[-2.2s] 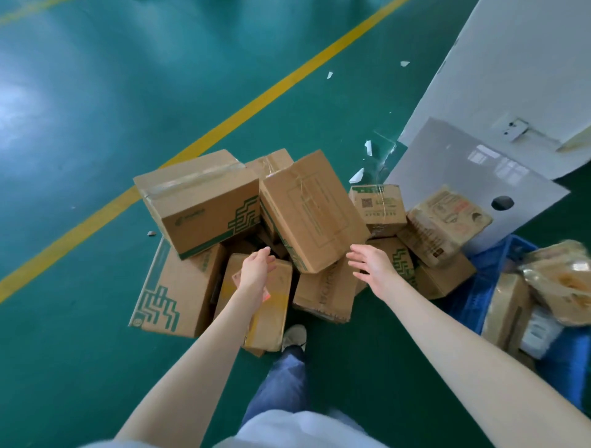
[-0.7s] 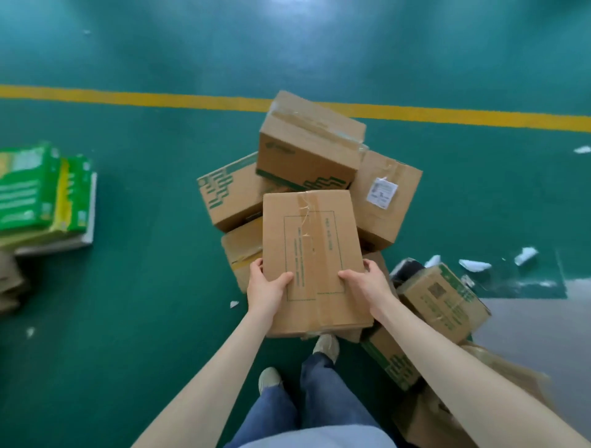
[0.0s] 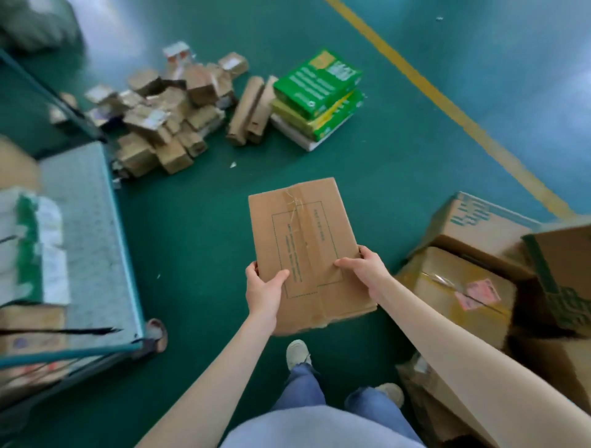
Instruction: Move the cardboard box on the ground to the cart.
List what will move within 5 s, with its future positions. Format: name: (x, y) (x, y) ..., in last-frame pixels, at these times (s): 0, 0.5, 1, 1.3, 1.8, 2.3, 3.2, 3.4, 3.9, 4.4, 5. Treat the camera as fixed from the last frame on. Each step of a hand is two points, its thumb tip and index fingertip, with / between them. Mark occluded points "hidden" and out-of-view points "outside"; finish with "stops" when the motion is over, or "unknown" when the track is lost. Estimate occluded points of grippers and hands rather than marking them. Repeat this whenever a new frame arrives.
plain brown taped cardboard box: (309, 256) (158, 258) (49, 225) (10, 213) outside outside outside outside outside outside outside
left hand: (285, 269)/(257, 261) (129, 278)/(111, 291) (9, 241)/(0, 259) outside outside outside outside outside outside outside outside
right hand: (335, 258)/(345, 249) (169, 242)/(189, 226) (38, 191)/(56, 184) outside/(10, 171) outside outside outside outside outside outside outside

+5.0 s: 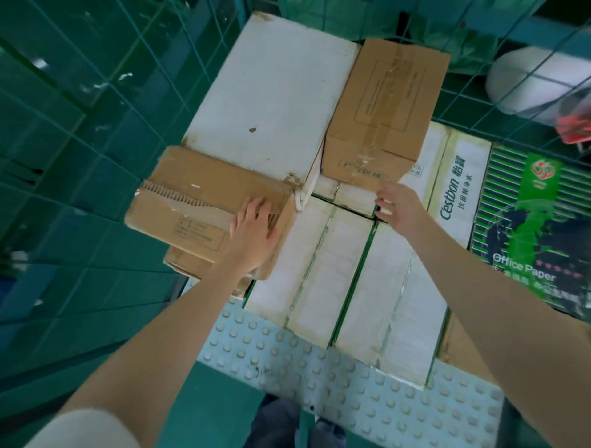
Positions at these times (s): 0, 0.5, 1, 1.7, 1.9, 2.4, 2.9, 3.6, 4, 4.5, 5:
left hand: (274, 226)/(269, 201) (189, 370)/(204, 361) outside outside outside outside outside outside outside outside outside
right hand: (378, 186)/(377, 187) (287, 342)/(289, 338) outside outside outside outside outside outside outside outside outside

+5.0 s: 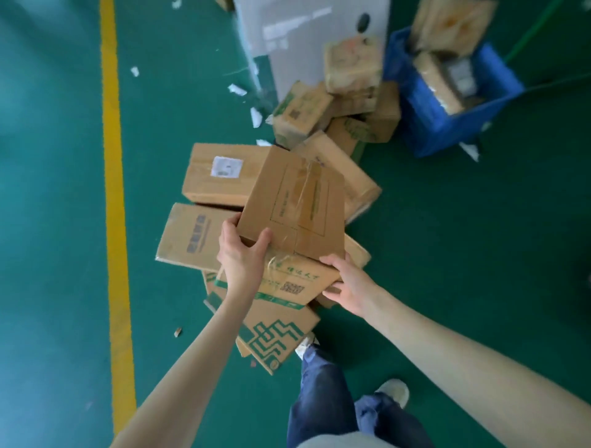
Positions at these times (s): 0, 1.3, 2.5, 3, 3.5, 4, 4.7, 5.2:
taped cardboard box with green print: (288, 222) outside outside outside outside outside outside outside
left hand: (267, 229)/(245, 217) outside outside outside outside outside outside outside
right hand: (317, 261)/(325, 247) outside outside outside outside outside outside outside

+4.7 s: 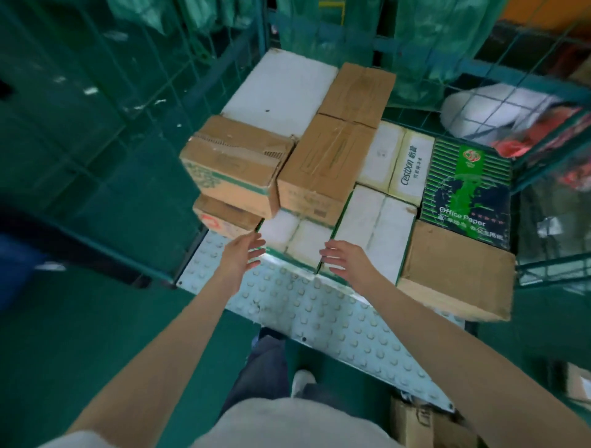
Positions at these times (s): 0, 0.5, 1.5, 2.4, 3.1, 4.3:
left hand: (254, 235)/(263, 238) (62, 392)/(77, 384) outside outside outside outside
right hand: (327, 243)/(322, 247) (164, 316)/(165, 320) outside outside outside outside

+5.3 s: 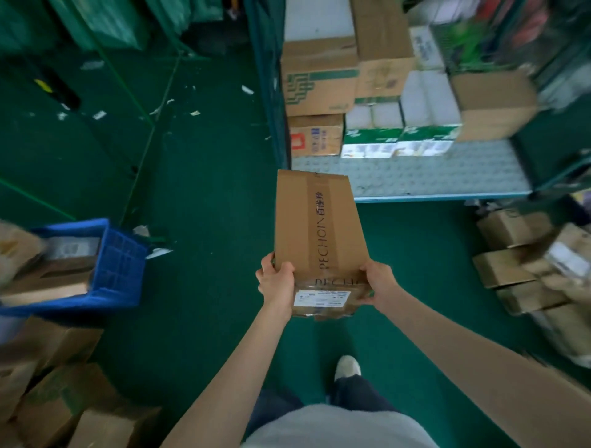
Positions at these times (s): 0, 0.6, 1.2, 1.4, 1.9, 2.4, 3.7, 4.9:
Pechoin cardboard box: (319, 240) (400, 173) (447, 123) (451, 108) (439, 74) (418, 65) (411, 35) (411, 35)
left hand: (286, 266)/(274, 252) (380, 179)/(369, 167) (436, 113)/(428, 109) (449, 94)/(439, 93) (452, 53)/(436, 52) (430, 34)/(418, 31) (405, 46)/(395, 36) (410, 111)/(409, 114)
right hand: (364, 269)/(356, 269) (451, 189)/(442, 188) (506, 114)/(502, 112) (513, 91)/(508, 90) (503, 48)/(495, 48) (451, 51)/(459, 61) (435, 35)/(433, 41) (430, 78)/(428, 88)

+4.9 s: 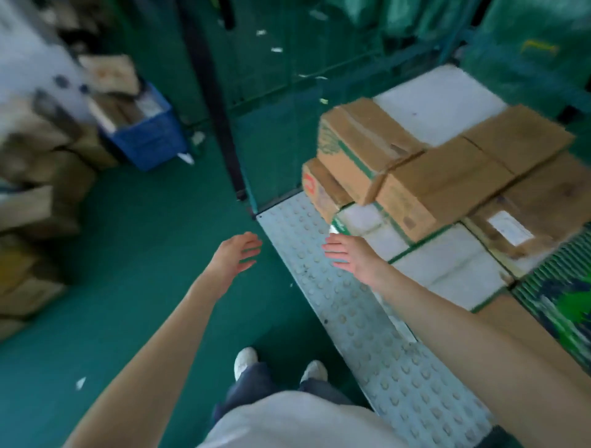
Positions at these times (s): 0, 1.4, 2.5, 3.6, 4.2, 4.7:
left hand: (249, 236)/(258, 239) outside outside outside outside outside
right hand: (329, 237)/(324, 244) outside outside outside outside outside

